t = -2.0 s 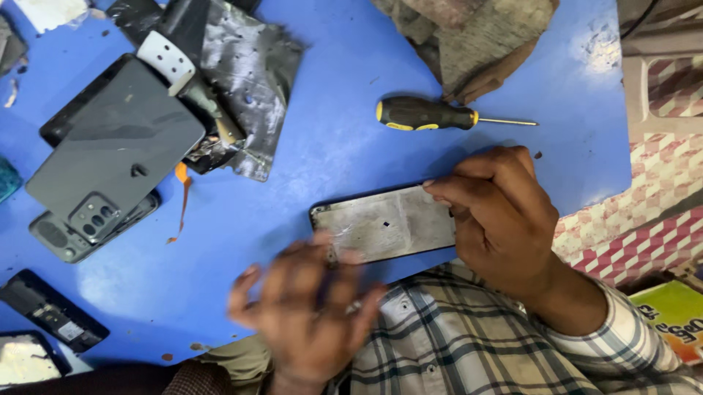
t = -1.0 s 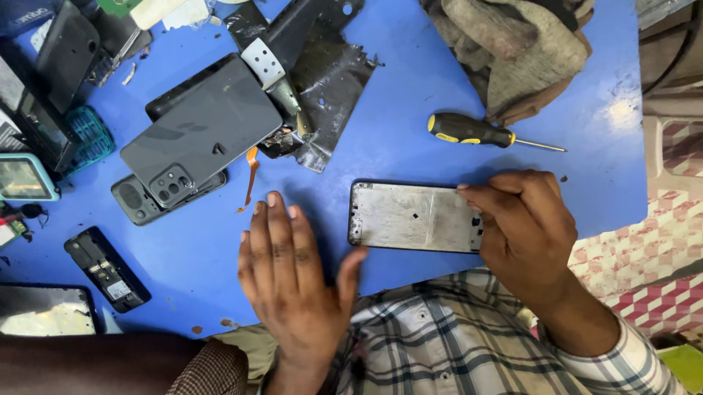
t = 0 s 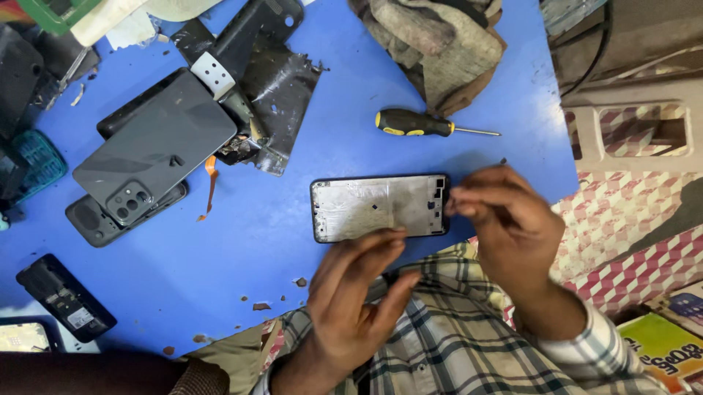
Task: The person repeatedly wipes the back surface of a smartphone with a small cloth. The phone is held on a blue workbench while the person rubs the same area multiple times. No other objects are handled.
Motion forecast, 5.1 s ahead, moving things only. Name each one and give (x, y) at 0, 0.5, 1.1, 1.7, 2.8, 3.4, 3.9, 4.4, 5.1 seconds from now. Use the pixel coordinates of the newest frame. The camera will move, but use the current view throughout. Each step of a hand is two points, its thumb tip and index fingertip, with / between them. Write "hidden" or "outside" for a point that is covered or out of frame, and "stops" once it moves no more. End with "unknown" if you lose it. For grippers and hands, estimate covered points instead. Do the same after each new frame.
left hand: (417, 272)/(395, 242) (427, 269)/(420, 260) (413, 278)/(405, 270) (403, 273)/(384, 262) (382, 260)/(382, 253) (386, 268)/(385, 258) (394, 282)/(397, 264) (391, 286)/(391, 274) (452, 318)/(450, 304)
right hand: (463, 197)/(459, 192) (440, 258)/(443, 250) (425, 288)/(420, 264) (469, 237)/(470, 232) (576, 195)/(576, 175) (439, 210)/(439, 195) (425, 237)/(420, 226) (435, 194)/(427, 194) (471, 328)/(464, 304)

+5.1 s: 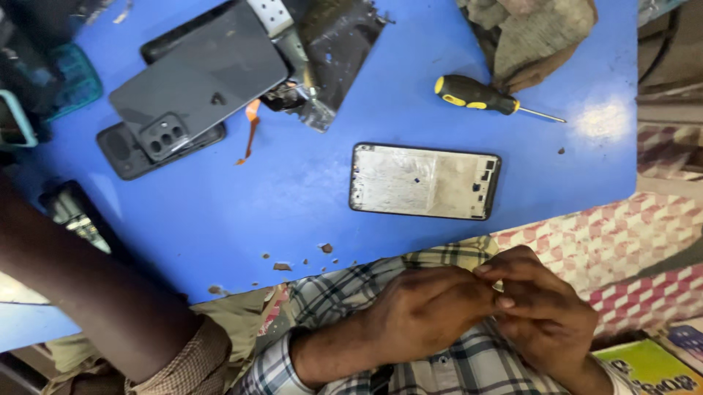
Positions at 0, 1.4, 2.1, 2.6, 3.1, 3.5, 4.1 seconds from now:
small thin metal blade: hidden hidden hidden (475, 191) (434, 166) (437, 165) (428, 157)
left hand: (491, 313)/(495, 299) outside (286, 164)/(288, 146) (427, 305)/(432, 284) (379, 224)/(359, 174) (384, 213)/(351, 144) (393, 225)/(366, 160)
right hand: (505, 328)/(505, 302) (613, 173)/(595, 169) (578, 173)/(577, 170) (496, 188)/(490, 187) (448, 166)/(444, 161) (459, 161)/(450, 155) (449, 172)/(435, 156)

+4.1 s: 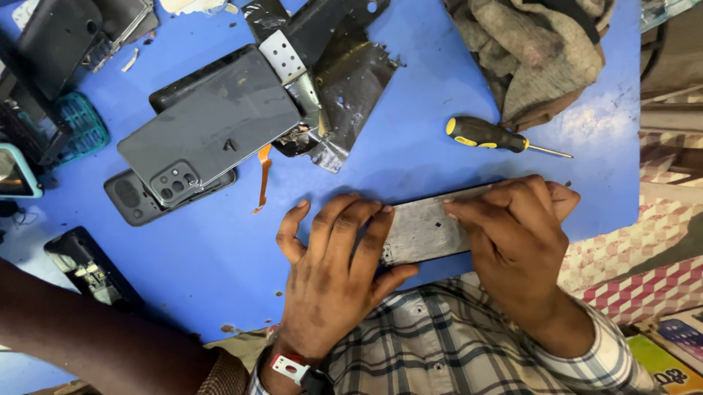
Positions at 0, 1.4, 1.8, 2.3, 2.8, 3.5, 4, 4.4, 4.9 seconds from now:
silver phone frame with black rim: (442, 224) (437, 222) (440, 223) (449, 233) (444, 237) (445, 232) (442, 231) (432, 238) (428, 236)
small thin metal blade: (445, 203) hidden hidden hidden hidden (507, 237) (480, 220) (463, 243) hidden
left hand: (415, 272)/(385, 212) (418, 272)/(384, 214) (417, 270)/(379, 204) (420, 274)/(381, 221) (420, 279)/(373, 229) (418, 303)/(386, 264) (415, 310)/(387, 270) (404, 319)/(366, 269) (404, 312)/(372, 265)
right hand: (466, 216)/(453, 204) (442, 212)/(426, 201) (460, 215)/(446, 203) (516, 210)/(514, 209) (493, 221)/(494, 228) (528, 220)/(526, 229) (506, 215)/(501, 217) (446, 236)/(440, 235) outside

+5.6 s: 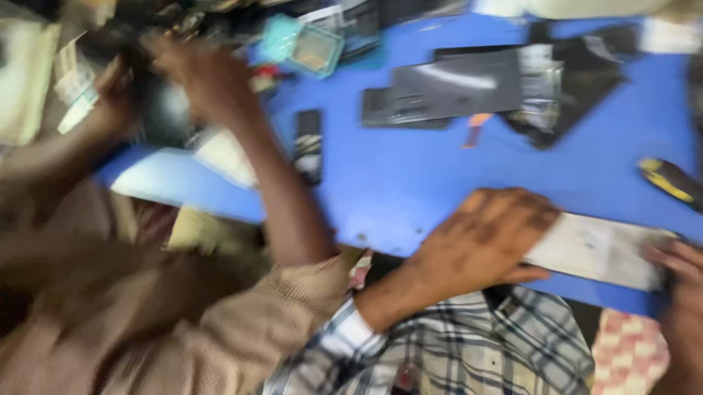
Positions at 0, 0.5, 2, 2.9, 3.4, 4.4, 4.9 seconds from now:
silver phone frame with black rim: (599, 250) (667, 260) (673, 259) stops
left hand: (547, 275)/(556, 206) (590, 284)/(620, 211) (585, 283)/(614, 211) stops
right hand: (532, 179)/(526, 169) (668, 281)/(667, 272) (625, 249)/(615, 230) (624, 252)/(608, 230) (619, 253)/(613, 235) (624, 256)/(610, 235) (624, 255)/(608, 236)

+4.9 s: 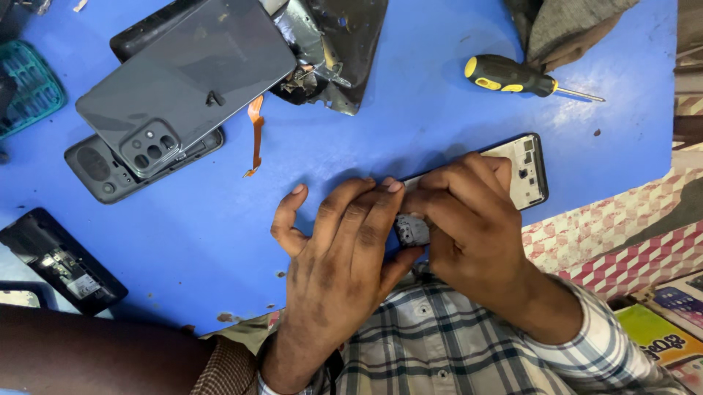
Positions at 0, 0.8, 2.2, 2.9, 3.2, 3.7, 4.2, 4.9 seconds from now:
left hand: (419, 252)/(392, 184) (421, 254)/(393, 188) (422, 248)/(391, 188) (422, 248)/(393, 189) (422, 248)/(393, 189) (422, 249)/(392, 191) (420, 247)/(396, 194) (422, 251)/(398, 196)
right hand: (433, 201)/(406, 199) (428, 204)/(409, 203) (436, 217)/(417, 219) (435, 223)/(417, 220) (431, 226)/(416, 224) (430, 239)/(414, 231) (430, 244)/(413, 234) (483, 222)/(472, 216)

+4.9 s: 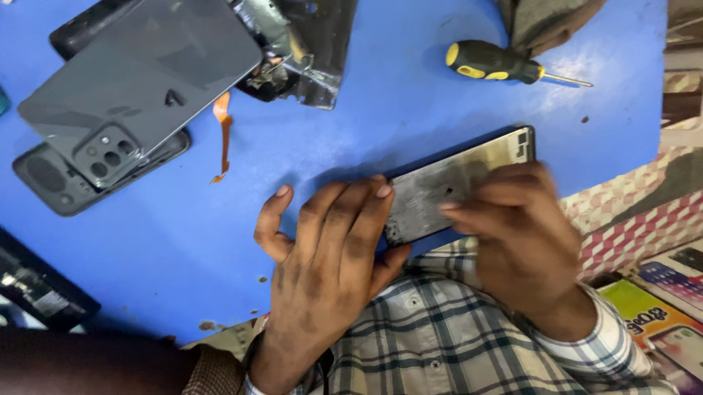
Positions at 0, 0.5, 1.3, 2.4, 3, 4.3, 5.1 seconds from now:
silver phone frame with black rim: (456, 188) (506, 225) (613, 263) (667, 279) (660, 263) (570, 202) (530, 167)
left hand: (408, 245)/(380, 189) (465, 278)/(446, 234) (401, 243)/(308, 198) (617, 361)/(612, 349) (678, 351)/outside (502, 255)/(503, 176) (484, 222)/(472, 137)
right hand: (471, 211)/(459, 206) (629, 200)/(614, 199) (669, 231)/(654, 229) outside/(699, 258) (699, 243)/(686, 241) (675, 151)/(666, 155) (586, 163)/(574, 153)

